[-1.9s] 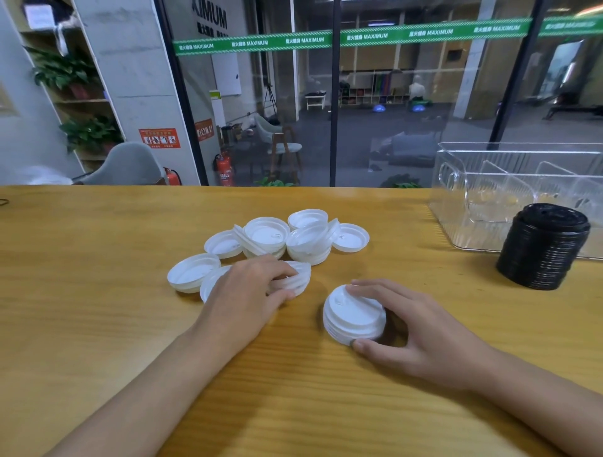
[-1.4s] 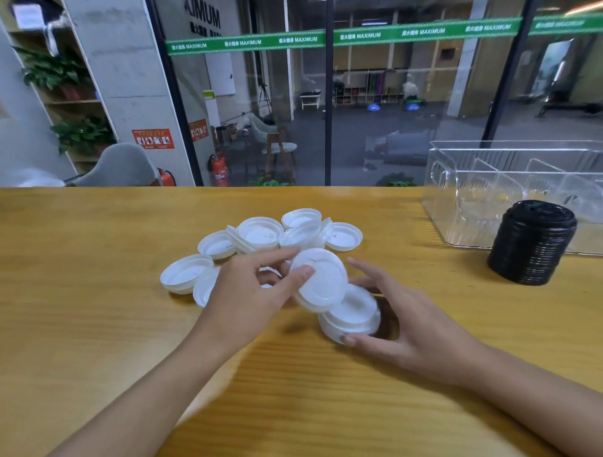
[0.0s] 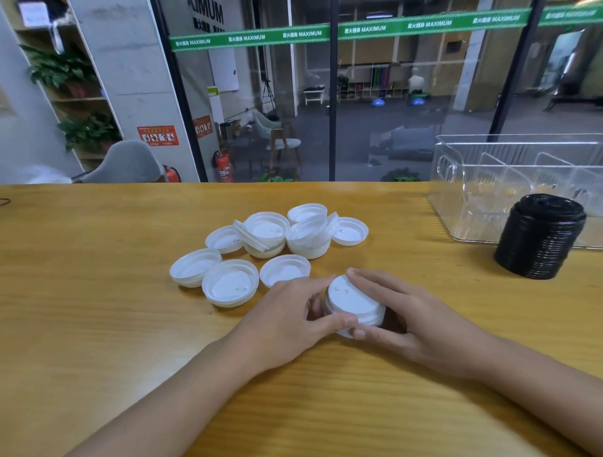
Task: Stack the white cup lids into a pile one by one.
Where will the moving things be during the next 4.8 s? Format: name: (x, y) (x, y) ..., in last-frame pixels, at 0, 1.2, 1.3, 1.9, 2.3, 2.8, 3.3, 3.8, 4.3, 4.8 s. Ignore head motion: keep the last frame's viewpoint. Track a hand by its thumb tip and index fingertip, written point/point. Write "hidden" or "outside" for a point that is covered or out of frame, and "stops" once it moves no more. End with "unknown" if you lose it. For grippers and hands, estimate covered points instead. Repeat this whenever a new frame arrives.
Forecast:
white cup lid: (285, 271) (317, 257) (324, 261) (352, 290) (356, 295) stops
white cup lid: (231, 281) (231, 281) (231, 281) (231, 281) (231, 281) (231, 281) (231, 281) (231, 281) (247, 281) (270, 278)
left hand: (358, 315)/(351, 291) (310, 268)/(311, 226) (314, 268)/(313, 231) (352, 313)/(341, 270) (356, 318)/(349, 283) (356, 316)/(348, 282) (354, 315)/(352, 275) (343, 301)/(336, 265) (263, 289)/(271, 263) (269, 290)/(286, 266)
right hand: (357, 328)/(346, 271) (356, 330)/(353, 261) (357, 329)/(356, 252) (358, 326)/(353, 262) (355, 332)/(349, 270) (358, 322)/(348, 268) (362, 317)/(351, 264) (362, 317)/(349, 265) (361, 316)/(345, 274) (361, 316)/(345, 273)

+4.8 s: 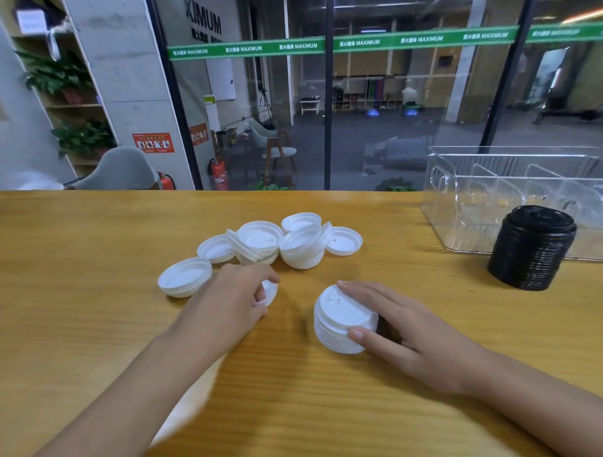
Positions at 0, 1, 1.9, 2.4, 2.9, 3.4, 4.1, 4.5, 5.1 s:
white cup lid: (261, 290) (337, 295) (347, 306) (349, 308) (350, 308) (350, 308) hidden hidden hidden
white cup lid: hidden (260, 290) (260, 290) (260, 290) (264, 289) (308, 273) (347, 297) (353, 301) (353, 307)
left hand: (260, 301)/(279, 277) (316, 282)/(320, 266) (346, 324)/(339, 277) (334, 318)/(334, 274) (270, 297)/(282, 274) (292, 289)/(301, 242) (344, 312)/(337, 274) (350, 319)/(346, 278) (352, 329)/(347, 286)
right hand: (354, 329)/(338, 284) (350, 338)/(353, 254) (349, 343)/(342, 276) (350, 339)/(341, 281) (349, 341)/(341, 281) (351, 341)/(346, 284) (350, 340)/(350, 271) (352, 345)/(349, 270) (351, 339)/(342, 279)

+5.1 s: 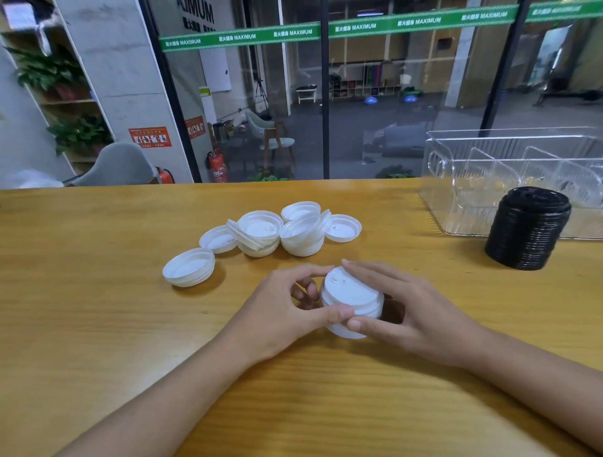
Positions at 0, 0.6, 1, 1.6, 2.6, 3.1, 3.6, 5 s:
white cup lid: (301, 228) (301, 228) (304, 225) (291, 225) (351, 279) (353, 280) stops
left hand: (352, 311)/(346, 270) (295, 261)/(303, 232) (295, 249)/(299, 238) (288, 240)/(283, 215) (347, 288)/(336, 255) (361, 303)/(345, 249) (363, 301)/(350, 260) (330, 271)/(336, 259)
right hand: (351, 321)/(341, 264) (348, 321)/(341, 264) (349, 320)/(342, 263) (349, 321)/(342, 264) (351, 319)/(349, 256) (351, 322)/(351, 244) (351, 321)/(346, 257) (351, 320)/(348, 254)

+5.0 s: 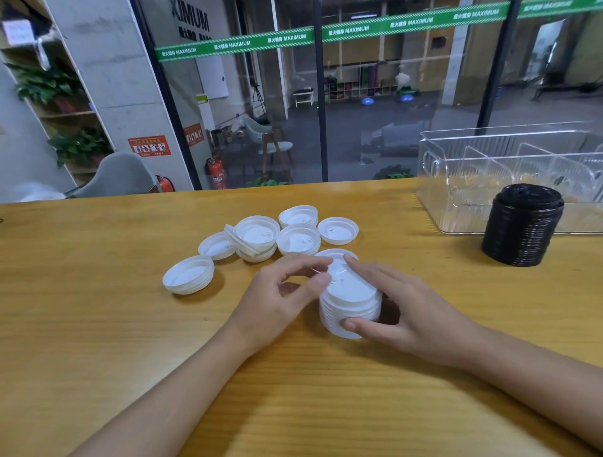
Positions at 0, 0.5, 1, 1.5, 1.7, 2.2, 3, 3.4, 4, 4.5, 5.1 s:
white cup lid: (335, 257) (335, 257) (322, 266) (305, 251) (318, 254) (346, 279) (352, 284) (351, 285) (358, 276) stops
white cup lid: (298, 239) (298, 239) (298, 239) (298, 239) (298, 239) (298, 239) (298, 239) (298, 239) (298, 239) (295, 247) (325, 249)
left hand: (325, 274)/(331, 262) (329, 281)/(334, 265) (314, 286)/(313, 283) (294, 263)/(294, 250) (299, 257)/(298, 233) (339, 285)/(332, 256) (359, 302)/(346, 264) (356, 308)/(344, 264) (297, 256)/(302, 235) (295, 263)/(295, 251) (307, 245)/(303, 223)
right hand: (348, 322)/(343, 257) (348, 322)/(344, 259) (352, 309)/(352, 251) (351, 308)/(349, 257) (349, 308)/(351, 244) (350, 315)/(344, 259) (348, 320)/(341, 262) (348, 321)/(338, 263) (348, 309)/(347, 256) (349, 307)/(346, 255) (350, 302)/(353, 239)

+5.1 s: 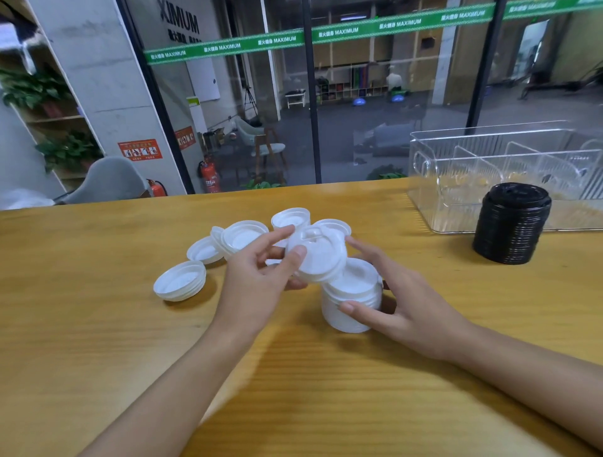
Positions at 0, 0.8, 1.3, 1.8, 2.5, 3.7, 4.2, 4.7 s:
white cup lid: (317, 253) (343, 278) (345, 280) (345, 281) (349, 277) (349, 277) hidden hidden
white cup lid: hidden (283, 254) (283, 254) (283, 254) (288, 257) (301, 244) (334, 270) (345, 278)
left hand: (300, 249)/(295, 227) (331, 301)/(329, 247) (359, 300)/(338, 260) (347, 302)/(336, 263) (283, 274)/(293, 256) (280, 237)/(281, 216) (339, 286)/(332, 249) (351, 296)/(346, 254)
right hand: (344, 305)/(345, 241) (344, 314)/(340, 249) (344, 317)/(339, 253) (343, 320)/(335, 259) (344, 314)/(340, 257) (345, 310)/(346, 240) (345, 312)/(342, 251) (344, 316)/(338, 249)

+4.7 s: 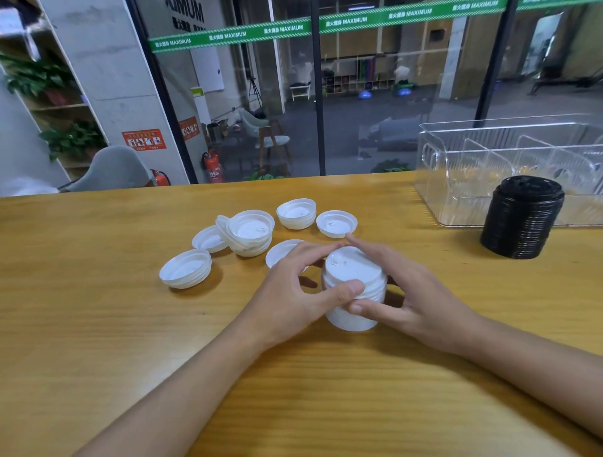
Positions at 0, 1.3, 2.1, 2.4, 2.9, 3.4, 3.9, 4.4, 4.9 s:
white cup lid: (285, 253) (295, 256) (324, 243) (344, 253) (354, 260) (355, 266) stops
left hand: (359, 285)/(354, 243) (298, 270)/(307, 244) (327, 252)/(316, 214) (343, 265)/(336, 234) (354, 282)/(344, 243) (356, 283)/(350, 247) (333, 263)/(339, 247) (259, 249)/(258, 226) (256, 249)/(264, 239)
right hand: (351, 305)/(346, 239) (351, 306)/(343, 251) (351, 305)/(353, 228) (352, 304)/(352, 236) (351, 306)/(353, 233) (351, 302)/(345, 247) stops

